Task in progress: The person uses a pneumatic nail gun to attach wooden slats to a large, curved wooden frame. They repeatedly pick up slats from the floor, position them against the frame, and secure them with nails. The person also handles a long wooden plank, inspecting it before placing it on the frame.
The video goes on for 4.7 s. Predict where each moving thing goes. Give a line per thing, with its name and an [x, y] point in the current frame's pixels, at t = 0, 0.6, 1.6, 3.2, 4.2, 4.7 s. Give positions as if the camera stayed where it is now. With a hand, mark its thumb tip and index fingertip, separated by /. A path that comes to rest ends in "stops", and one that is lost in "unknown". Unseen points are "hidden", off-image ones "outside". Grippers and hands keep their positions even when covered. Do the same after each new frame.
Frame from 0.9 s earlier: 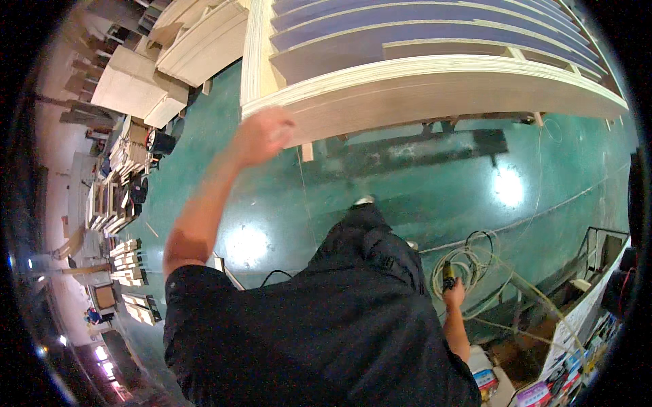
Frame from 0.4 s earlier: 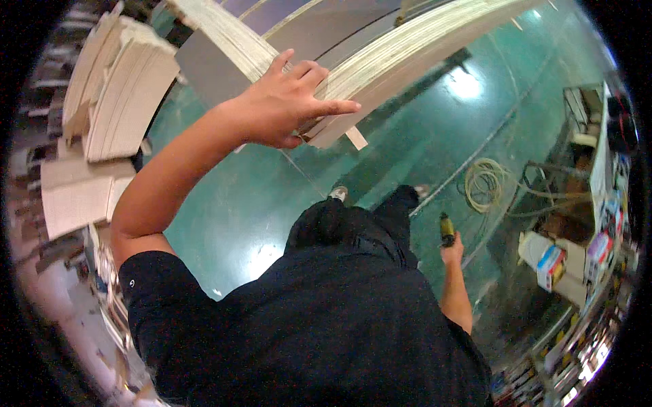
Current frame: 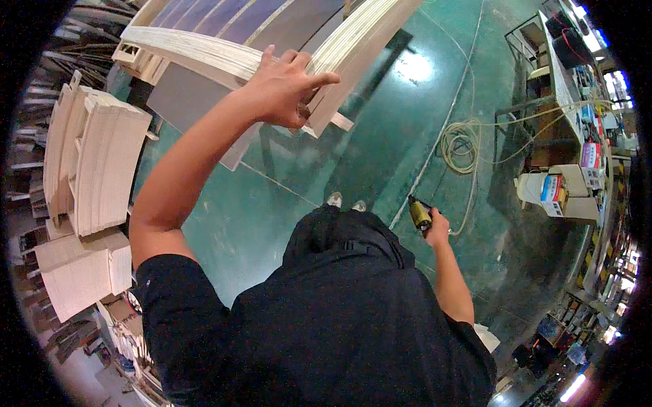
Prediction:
yellow pneumatic nail gun: [420, 215] [409, 237] [403, 232] [372, 236] [336, 226] [326, 221]
left hand: [298, 113]/[335, 79] [304, 117]/[333, 83] [298, 113]/[331, 84] [279, 100]/[308, 66] [281, 93]/[312, 61] [280, 55]/[359, 79]
right hand: [425, 225]/[431, 213] [411, 246]/[418, 237] [408, 243]/[413, 234] [365, 239]/[372, 242] [326, 226]/[328, 228] [309, 216]/[319, 214]

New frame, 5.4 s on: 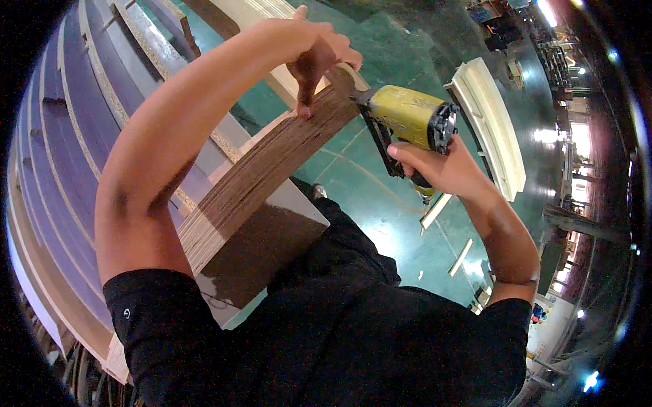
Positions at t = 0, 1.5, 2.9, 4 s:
yellow pneumatic nail gun: [407, 122] [393, 105] hidden hidden
left hand: [299, 116]/[351, 68] [297, 103]/[356, 74] outside [122, 345]/[105, 349]
right hand: [391, 150]/[393, 140] [380, 137]/[376, 121] [352, 268]/[351, 258] [264, 322]/[261, 312]

